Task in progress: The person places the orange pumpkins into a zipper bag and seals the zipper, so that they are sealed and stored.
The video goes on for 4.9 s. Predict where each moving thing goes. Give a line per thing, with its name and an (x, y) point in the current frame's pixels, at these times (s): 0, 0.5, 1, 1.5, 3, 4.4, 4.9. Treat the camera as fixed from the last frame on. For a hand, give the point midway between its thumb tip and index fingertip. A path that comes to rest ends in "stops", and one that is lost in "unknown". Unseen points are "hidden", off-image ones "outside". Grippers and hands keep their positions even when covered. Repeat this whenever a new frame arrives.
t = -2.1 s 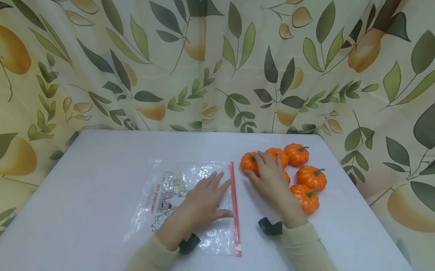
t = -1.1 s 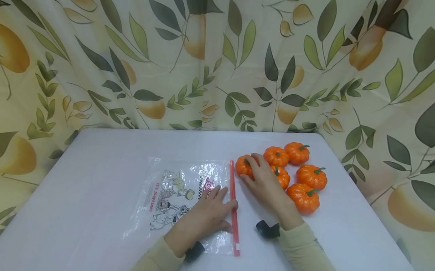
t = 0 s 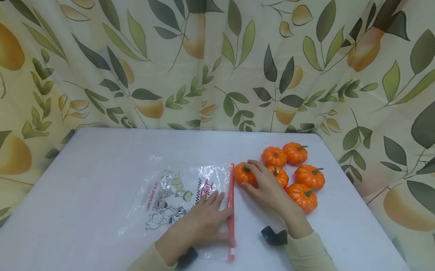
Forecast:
clear printed zipper bag: (184, 205) (183, 206) (184, 199) (185, 195) (188, 196) stops
small orange pumpkin: (245, 174) (245, 175) (243, 179) (239, 186) (226, 175) (217, 174) (217, 174)
right hand: (250, 175) (250, 180) (248, 179) (245, 185) (242, 178) (244, 182) (271, 171)

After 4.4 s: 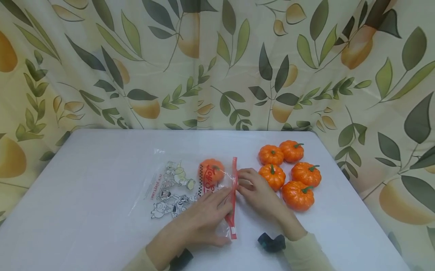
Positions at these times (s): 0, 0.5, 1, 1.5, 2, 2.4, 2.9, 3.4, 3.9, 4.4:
small orange pumpkin: (272, 177) (270, 177) (269, 177) (264, 179) (262, 180) (261, 181) (259, 180) (254, 180) (247, 182) (241, 185)
right hand: (241, 181) (267, 169) (270, 177) (270, 175) (267, 178) (268, 180) (265, 179) (259, 179) (251, 181) (251, 183)

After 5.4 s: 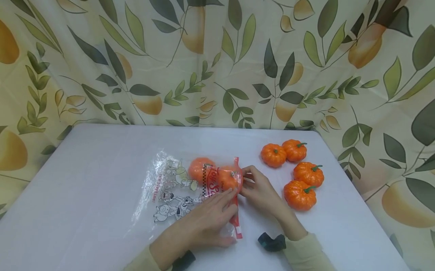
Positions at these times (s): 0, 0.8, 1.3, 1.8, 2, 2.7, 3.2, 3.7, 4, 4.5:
small orange pumpkin: (202, 170) (198, 169) (194, 167) stops
small orange pumpkin: (230, 178) (225, 179) (220, 176) (216, 171) stops
small orange pumpkin: (300, 195) (300, 195) (300, 195) (300, 195) (300, 195) (300, 195) (300, 195) (299, 195) (298, 195) (291, 190)
left hand: (240, 230) (238, 230) (238, 230) (241, 227) (243, 220) (241, 218) stops
right hand: (245, 180) (243, 185) (239, 186) (238, 188) (239, 187) (252, 182) (280, 176) (294, 183) (295, 190) (291, 187)

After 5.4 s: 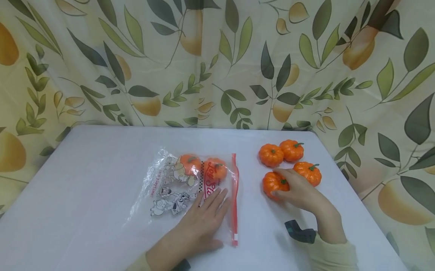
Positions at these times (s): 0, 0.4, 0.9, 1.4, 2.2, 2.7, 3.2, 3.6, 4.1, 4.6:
small orange pumpkin: (190, 164) (190, 164) (190, 164) (190, 164) (195, 166) (190, 166) (183, 167) (179, 166) (173, 166) (167, 167)
small orange pumpkin: (215, 169) (215, 169) (215, 169) (215, 169) (219, 170) (214, 169) (208, 169) (204, 169) (200, 167) (194, 166)
small orange pumpkin: (276, 185) (275, 185) (267, 180) (258, 183) (246, 182) (241, 178) (234, 178) (230, 179) (226, 176) (219, 172)
right hand: (279, 182) (279, 183) (271, 177) (263, 180) (252, 182) (251, 179) (248, 178) (244, 178) (245, 177) (239, 180)

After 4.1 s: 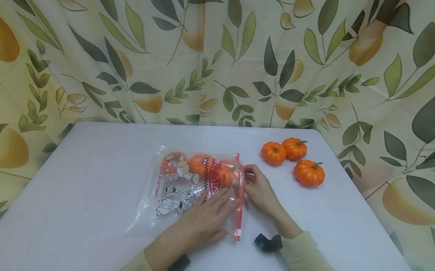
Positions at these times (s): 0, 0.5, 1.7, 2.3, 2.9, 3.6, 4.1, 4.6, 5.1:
small orange pumpkin: (175, 164) (169, 165) (159, 167) stops
small orange pumpkin: (201, 165) (196, 164) (191, 163) stops
small orange pumpkin: (228, 174) (220, 170) (215, 166) stops
small orange pumpkin: (309, 173) (309, 173) (309, 173) (307, 172) (306, 172) (307, 174) (301, 174) (287, 173) (272, 177)
right hand: (247, 175) (241, 178) (263, 171) (300, 167) (307, 170) (308, 171) (302, 171) (290, 171) (274, 175)

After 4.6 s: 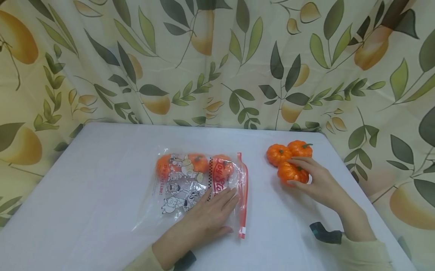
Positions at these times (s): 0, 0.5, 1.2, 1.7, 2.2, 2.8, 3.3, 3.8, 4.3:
small orange pumpkin: (293, 174) (278, 177) (257, 192) (246, 201) (238, 206) (234, 208) (231, 208) (224, 206) (222, 207)
right hand: (296, 173) (280, 176) (259, 190) (255, 192) (251, 197) (246, 196) (247, 202) stops

